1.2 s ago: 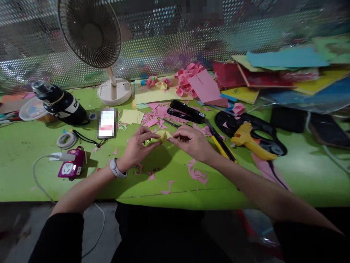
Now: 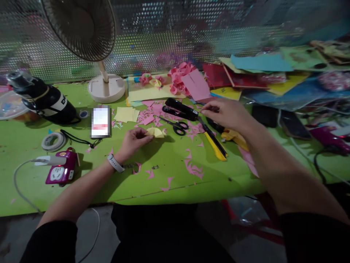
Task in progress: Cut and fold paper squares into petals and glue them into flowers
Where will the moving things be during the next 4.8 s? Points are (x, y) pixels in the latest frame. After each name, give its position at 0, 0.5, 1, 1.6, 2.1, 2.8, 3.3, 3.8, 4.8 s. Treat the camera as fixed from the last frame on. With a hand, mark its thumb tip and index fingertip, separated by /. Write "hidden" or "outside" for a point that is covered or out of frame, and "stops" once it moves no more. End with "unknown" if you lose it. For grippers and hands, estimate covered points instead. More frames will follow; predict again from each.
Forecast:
yellow paper flower piece: (156, 132) (157, 133) (155, 133) (161, 136) (167, 148) (159, 132) (147, 118) (144, 114) (145, 122)
yellow hot glue gun: (232, 136) (232, 136) (232, 136) (232, 136) (232, 136) (232, 136) (232, 136) (237, 132) (226, 125)
left hand: (154, 138)/(149, 137) (155, 138)/(150, 137) (154, 137)/(149, 137) (158, 145)/(161, 144) (164, 152)/(163, 153) (157, 139)/(157, 139) (143, 124)/(142, 125) (140, 122)/(139, 123) (146, 127)/(143, 129)
right hand: (203, 111)/(202, 113) (206, 124)/(206, 124) (174, 117)/(173, 117) (173, 123)/(173, 124) (186, 118)/(184, 119) (188, 111)/(186, 110) (197, 108)/(198, 105) (234, 139)/(238, 135) (213, 133)/(213, 133)

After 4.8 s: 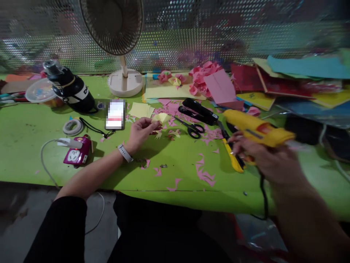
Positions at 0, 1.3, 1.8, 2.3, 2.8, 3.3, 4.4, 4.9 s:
yellow paper flower piece: (160, 118) (163, 125) (164, 124) (164, 124) (164, 123) (160, 115) stops
yellow hot glue gun: (254, 129) (186, 137) (186, 137) (186, 138) (186, 138) (253, 131) (252, 139) (252, 139)
left hand: (160, 123)/(157, 125) (165, 133)/(161, 133) (165, 133)/(162, 133) (165, 132)/(161, 132) (165, 132)/(160, 132) (160, 122)/(156, 123) (161, 125)/(155, 126) (159, 125)/(156, 123)
right hand: (235, 138)/(234, 138) (177, 148)/(190, 147) (177, 149)/(188, 148) (177, 150)/(189, 150) (177, 150)/(189, 149) (242, 142)/(255, 136) (171, 135)/(170, 140) (170, 122)/(171, 122)

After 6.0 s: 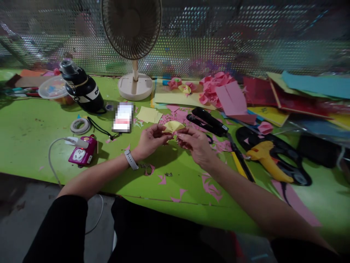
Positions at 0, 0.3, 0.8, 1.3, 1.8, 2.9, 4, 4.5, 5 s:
yellow paper flower piece: (174, 127) (174, 127) (175, 129) (176, 130) (176, 131) (178, 130) (181, 132) (183, 133) (180, 129)
left hand: (173, 138)/(166, 132) (173, 139)/(167, 132) (173, 139)/(169, 133) (173, 140)/(171, 135) (174, 142)/(172, 135) (174, 144)/(177, 138) (174, 143)/(177, 139) (173, 147)/(177, 143) (169, 142)/(177, 136)
right hand: (176, 136)/(176, 134) (177, 139)/(177, 135) (178, 139)/(177, 135) (178, 141)/(177, 138) (179, 141)/(178, 140) (182, 135)/(181, 134) (189, 134)/(188, 127) (188, 134)/(184, 129) (198, 128)/(193, 125)

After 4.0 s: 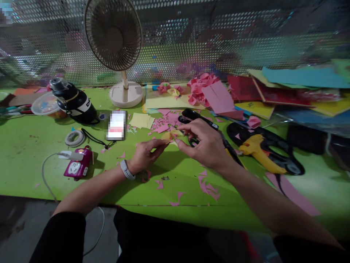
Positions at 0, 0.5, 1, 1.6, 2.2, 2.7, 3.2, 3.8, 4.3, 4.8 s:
yellow paper flower piece: (172, 136) (173, 138) (170, 134) (161, 131) (166, 120) (172, 97) hidden hidden hidden hidden
yellow paper square: hidden hidden hidden hidden hidden (140, 123) (140, 123) (140, 121) (139, 112) (155, 136)
left hand: (166, 148)/(168, 143) (165, 151)/(169, 147) (162, 147)/(168, 140) (155, 132)/(157, 128) (153, 130)/(156, 131) (164, 145)/(165, 149) (165, 148)/(166, 151) (165, 149)/(166, 152) (159, 139)/(162, 137) (154, 129)/(154, 133)
right hand: (179, 138)/(177, 131) (178, 138)/(174, 134) (187, 131)/(182, 128) (176, 134)/(171, 133) (174, 119)/(169, 118) (171, 107)/(169, 104) (143, 123)/(146, 116) (143, 122)/(145, 116) (145, 112)/(146, 112) unknown

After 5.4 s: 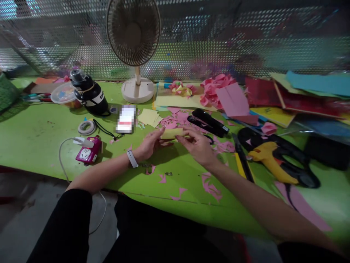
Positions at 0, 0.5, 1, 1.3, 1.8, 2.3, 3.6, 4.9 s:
left hand: (167, 130)/(171, 133) (174, 138)/(174, 140) (174, 138)/(174, 141) (172, 137)/(173, 139) (173, 138)/(174, 140) (174, 144)/(174, 136) (170, 141)/(172, 132) (175, 144)/(171, 144)
right hand: (176, 137)/(177, 140) (177, 138)/(181, 141) (177, 139)/(180, 142) (180, 135)/(185, 135) (175, 139)/(181, 145) (175, 140)/(180, 146) (182, 141)/(186, 144) (178, 143)/(175, 143)

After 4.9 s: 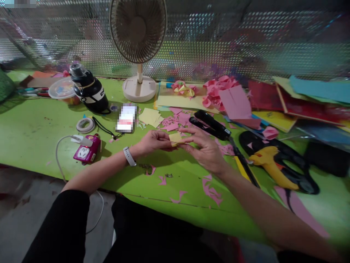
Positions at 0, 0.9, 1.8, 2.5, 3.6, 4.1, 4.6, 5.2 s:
yellow paper square: (175, 138) (177, 138) (177, 139) (178, 143) (174, 135) (172, 131) (170, 128) (172, 133)
black scissors: (207, 138) (207, 138) (207, 138) (207, 138) (203, 141) (204, 139) (191, 148) (187, 149)
left hand: (177, 145)/(172, 145) (180, 146)/(180, 146) (179, 144)/(178, 147) (181, 150)/(178, 152) (175, 139)/(171, 142) (173, 136)/(170, 138) (173, 132)/(168, 136) (176, 136)/(175, 140)
right hand: (180, 145)/(177, 145) (179, 141)/(182, 142) (179, 141)/(182, 143) (177, 144)/(182, 153) (201, 138)/(206, 139) (206, 148)/(211, 145) (187, 157)/(190, 153) (183, 160)/(187, 155)

